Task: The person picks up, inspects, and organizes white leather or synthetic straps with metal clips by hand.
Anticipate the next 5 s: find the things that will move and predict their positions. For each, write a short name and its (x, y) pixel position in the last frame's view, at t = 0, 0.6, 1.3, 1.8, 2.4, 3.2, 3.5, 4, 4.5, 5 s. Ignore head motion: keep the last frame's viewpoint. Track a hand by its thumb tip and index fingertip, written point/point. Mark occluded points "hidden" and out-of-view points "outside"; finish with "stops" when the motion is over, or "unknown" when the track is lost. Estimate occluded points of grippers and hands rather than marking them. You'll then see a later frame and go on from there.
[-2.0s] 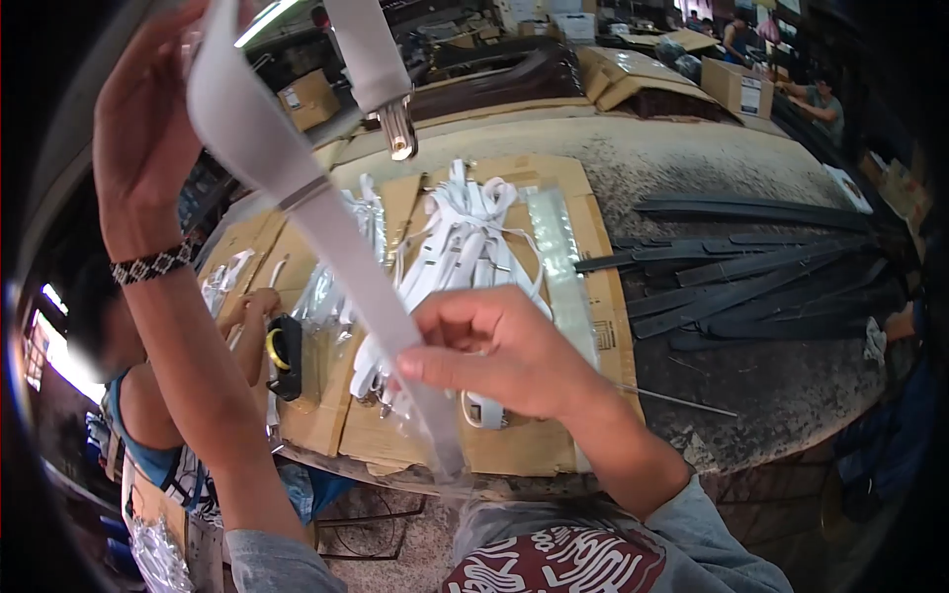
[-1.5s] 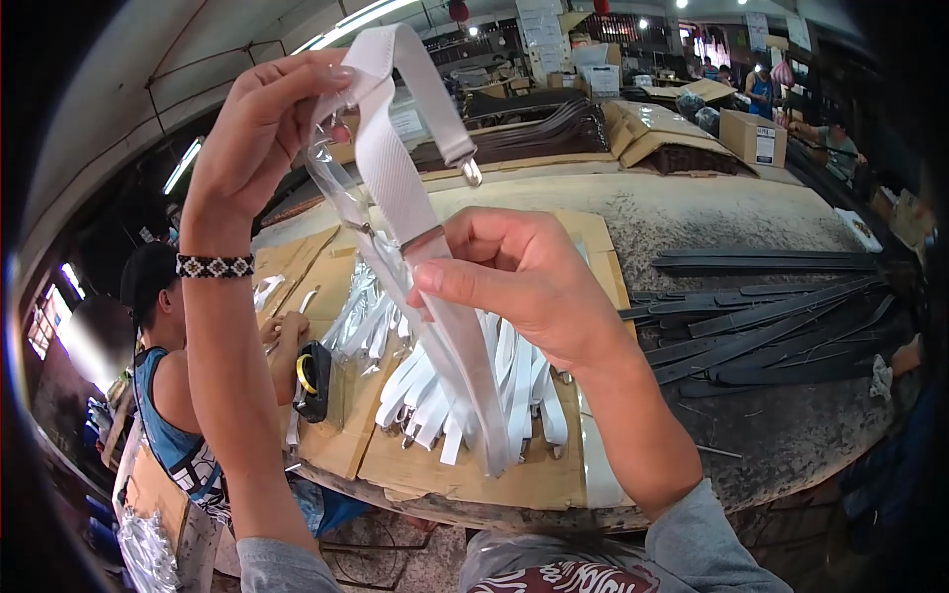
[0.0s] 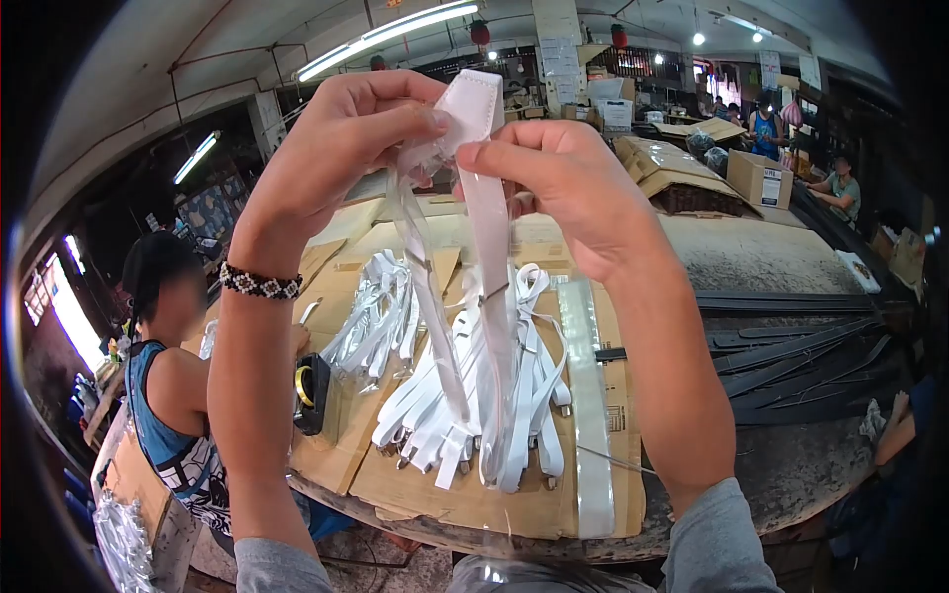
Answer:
white suspenders with metal clips: (482, 259) (487, 230) (501, 231) (470, 209) (322, 231) (303, 280) (299, 299) (334, 291) (377, 328) (378, 329)
clear plastic sleeve: (497, 334) (506, 296) (527, 280) (509, 267) (355, 232) (320, 290) (314, 311) (357, 308) (386, 338) hidden
left hand: (437, 121)/(453, 110) (424, 74)/(443, 71) (446, 71)/(452, 51) (402, 59)/(411, 42) (279, 128)/(282, 119) (241, 192)/(251, 185) (261, 207)/(266, 189) (323, 214)/(325, 206) (378, 290)/(374, 277) (471, 426)/(474, 424)
right hand: (464, 151)/(465, 172) (458, 102)/(458, 129) (437, 55)/(448, 77) (413, 52)/(430, 67) (600, 436)/(590, 401) (627, 495)/(626, 480) (624, 490)/(625, 478) (604, 487)/(606, 477) (625, 460)/(625, 462) (606, 403)/(618, 407)

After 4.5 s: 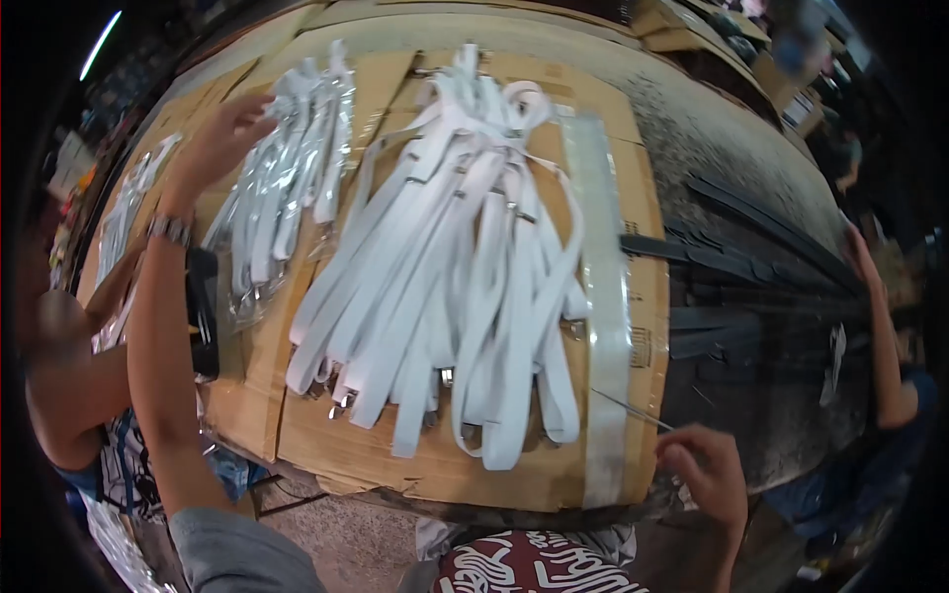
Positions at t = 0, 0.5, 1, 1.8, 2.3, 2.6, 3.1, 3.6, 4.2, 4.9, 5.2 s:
white suspenders with metal clips: hidden (426, 194) (426, 194) (426, 194) (426, 194) (426, 194) (423, 194) (431, 201) (454, 230) (463, 248) (462, 247)
clear plastic sleeve: hidden (615, 326) (623, 333) (814, 454) (733, 520) (699, 497) (729, 457) (672, 473) (572, 540) (551, 532) (553, 543)
left hand: (272, 123)/(269, 101) (455, 412)/(456, 395) (519, 461)/(514, 440) (708, 457)/(725, 436) (564, 563)/(575, 551) (491, 546)/(500, 535) (328, 433)/(311, 413) (269, 380)/(270, 376) (436, 472)/(441, 447) (478, 466)/(483, 445) (485, 457)/(480, 424)
right hand: (670, 451)/(666, 447) (646, 341)/(655, 344) (647, 322)/(652, 326) (843, 504)/(832, 477) (834, 446)/(840, 423) (824, 405)/(819, 384) (782, 408)/(782, 379) (677, 477)/(669, 453) (567, 511)/(552, 512) (551, 497)/(539, 505) (540, 502)/(534, 511)

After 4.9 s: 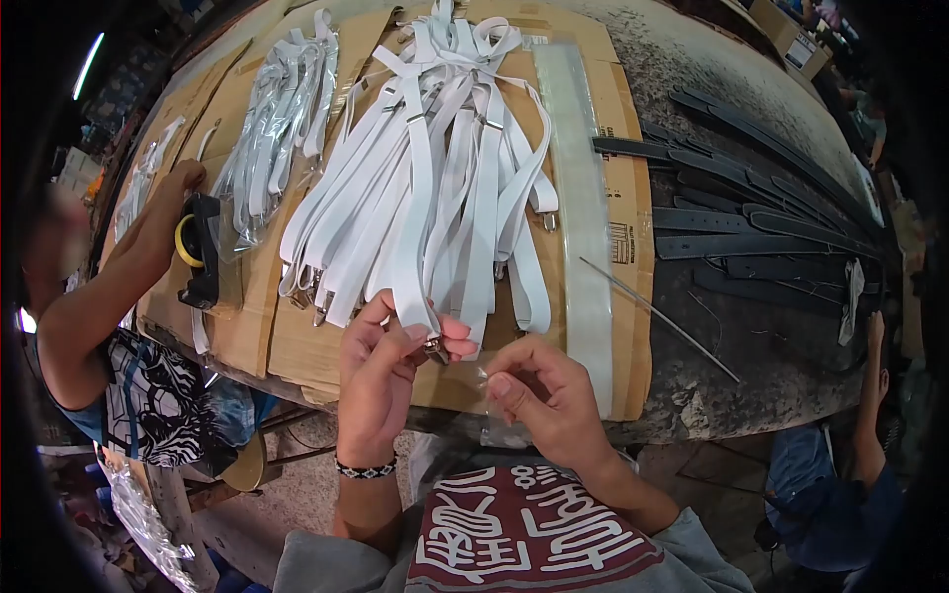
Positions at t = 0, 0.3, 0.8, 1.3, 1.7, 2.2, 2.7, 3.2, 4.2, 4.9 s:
clear plastic sleeve: (501, 415) (509, 435) (475, 438) (513, 439) (487, 425) (492, 431) (495, 435) (478, 416) (473, 427) (473, 426)
left hand: (417, 327)/(425, 308) (422, 315)/(424, 288) (436, 317)/(435, 284) (471, 349)/(470, 329) (452, 315)/(450, 327) (451, 322)/(448, 336) (450, 329)/(453, 322) (403, 317)/(407, 267) (449, 309)/(431, 258) (439, 300)/(457, 288)
right hand: (499, 370)/(492, 386) (491, 380)/(491, 398) (483, 378)/(484, 390) (483, 328)/(486, 341) (463, 345)/(469, 362) (476, 330)/(474, 351) (474, 335)/(474, 356) (468, 359)/(468, 367) (459, 378)/(464, 370) (459, 382)/(458, 377)

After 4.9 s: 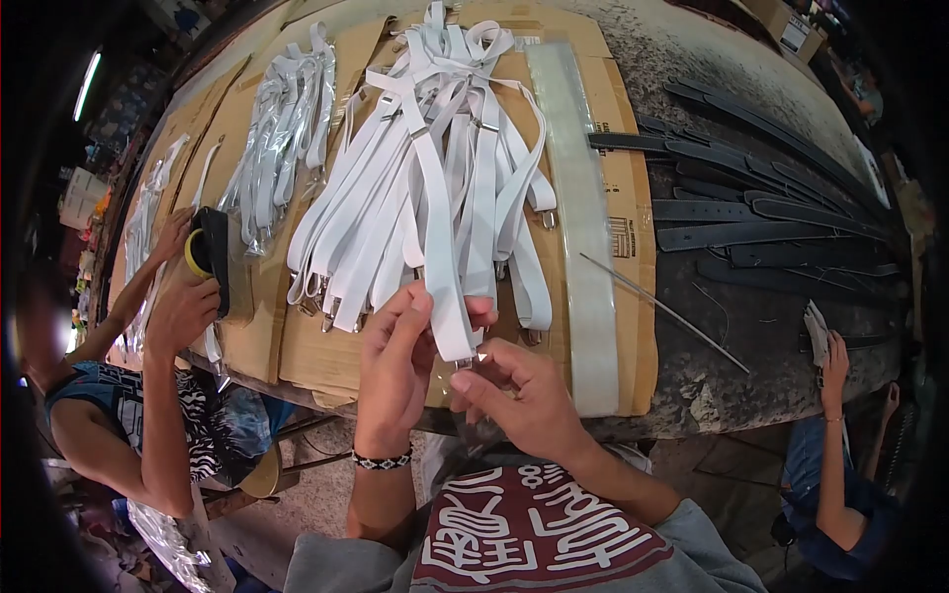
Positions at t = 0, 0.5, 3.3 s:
clear plastic sleeve: (474, 423) (472, 408) (288, 484)
left hand: (436, 301)/(454, 288) (423, 265)/(442, 273) unknown
right hand: (460, 380)/(460, 375) (472, 371)/(458, 366) (164, 340)/(198, 332)

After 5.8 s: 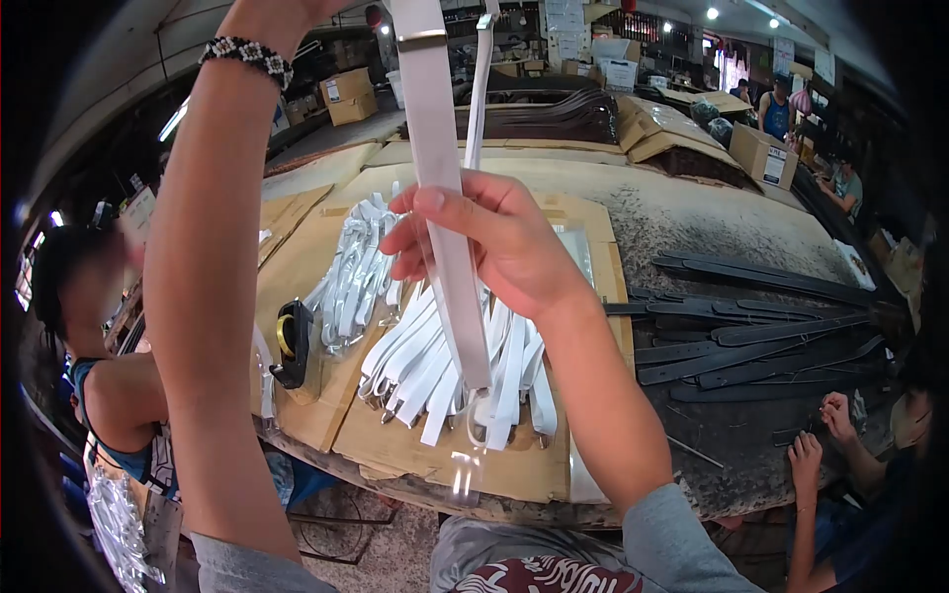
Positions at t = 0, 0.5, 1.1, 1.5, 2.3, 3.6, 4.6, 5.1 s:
white suspenders with metal clips: (426, 67) (428, 91) (440, 114) (441, 125) (494, 201) (408, 256) (494, 310) (520, 312)
clear plastic sleeve: (469, 348) (474, 355) (476, 357) (478, 331) (483, 289) (410, 279) (419, 387) (440, 376)
left hand: outside outside outside outside outside/(513, 4) (391, 10)/(417, 21) (460, 256)/(464, 253) (514, 413)/(501, 439)
right hand: (430, 192)/(400, 209) (424, 195)/(404, 209) (441, 191)/(425, 204) (433, 156)/(418, 171) (491, 61)/(460, 72) (507, 199)/(531, 115) (536, 461)/(530, 451) (532, 441)/(524, 437)

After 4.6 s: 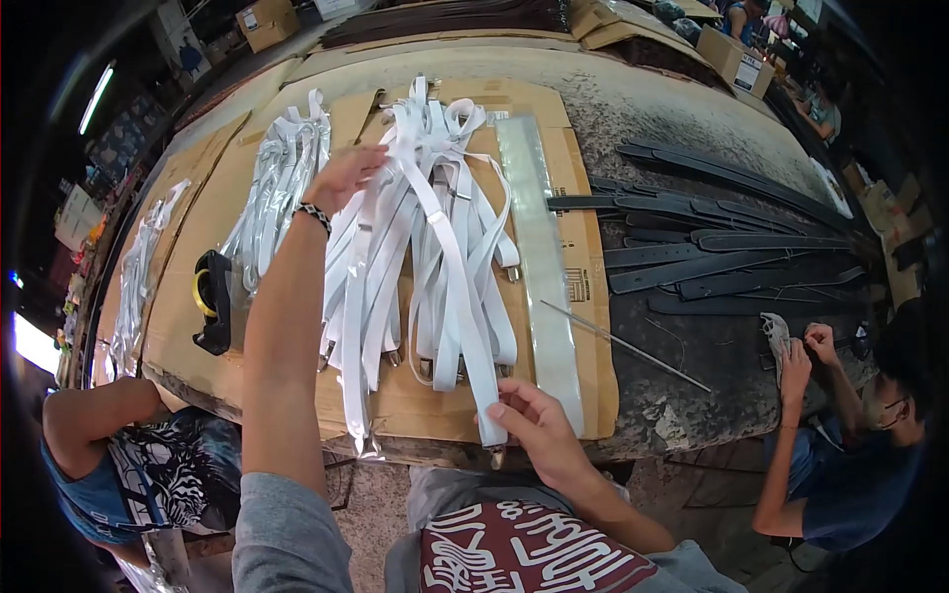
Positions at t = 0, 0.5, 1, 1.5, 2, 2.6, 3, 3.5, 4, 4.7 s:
white suspenders with metal clips: (423, 215) (454, 215) (447, 213) (442, 214) (449, 215) (454, 218) (458, 226) (452, 229) (456, 222) (457, 223)
clear plastic sleeve: (543, 267) (543, 267) (543, 267) (539, 265) (564, 195) (466, 398) (481, 371) (544, 326) (469, 428) (466, 433)
left hand: (380, 155)/(386, 151) (459, 351)/(448, 382) (426, 356)/(433, 358) (399, 348)/(423, 357) (434, 365)/(450, 346) (447, 361)/(450, 361) (464, 392)/(459, 378) (470, 401)/(467, 390) (467, 374)/(462, 371) (452, 366)/(450, 367)
right hand: (495, 408)/(486, 392) (485, 387)/(476, 379) (555, 262)/(559, 267) (556, 245)/(570, 249) (607, 168)/(607, 165) (486, 435)/(479, 436) (489, 397)/(485, 361) (609, 231)/(591, 218) (474, 408)/(474, 410) (469, 380)/(468, 382)

